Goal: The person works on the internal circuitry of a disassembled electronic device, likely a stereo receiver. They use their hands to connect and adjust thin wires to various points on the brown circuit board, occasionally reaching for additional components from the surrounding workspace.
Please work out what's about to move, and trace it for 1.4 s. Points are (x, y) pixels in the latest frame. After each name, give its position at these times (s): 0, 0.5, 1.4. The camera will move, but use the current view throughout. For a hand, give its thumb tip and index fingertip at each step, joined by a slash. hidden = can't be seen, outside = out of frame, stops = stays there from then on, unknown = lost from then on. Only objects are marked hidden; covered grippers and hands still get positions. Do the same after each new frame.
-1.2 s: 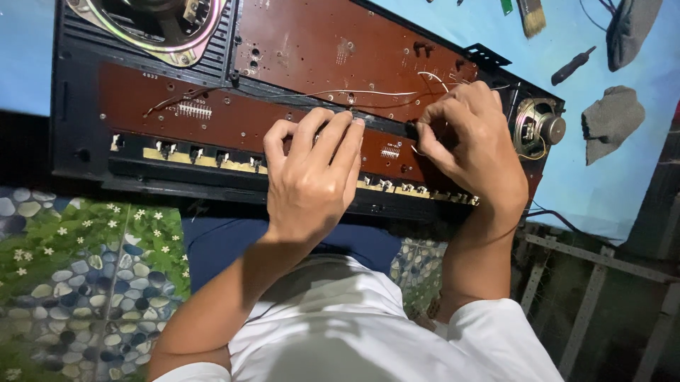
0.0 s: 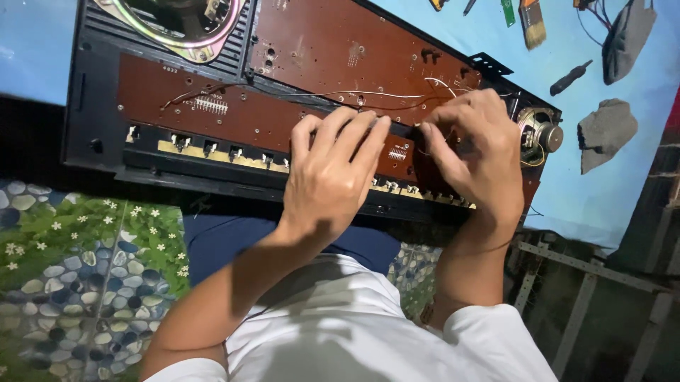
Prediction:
thin white wire: (453, 93) (458, 104) (465, 108)
left hand: (380, 144)/(386, 115) (407, 154)/(413, 140) (408, 152)/(420, 139)
right hand: (426, 126)/(432, 121) (420, 156)/(425, 146) (440, 135)/(440, 135)

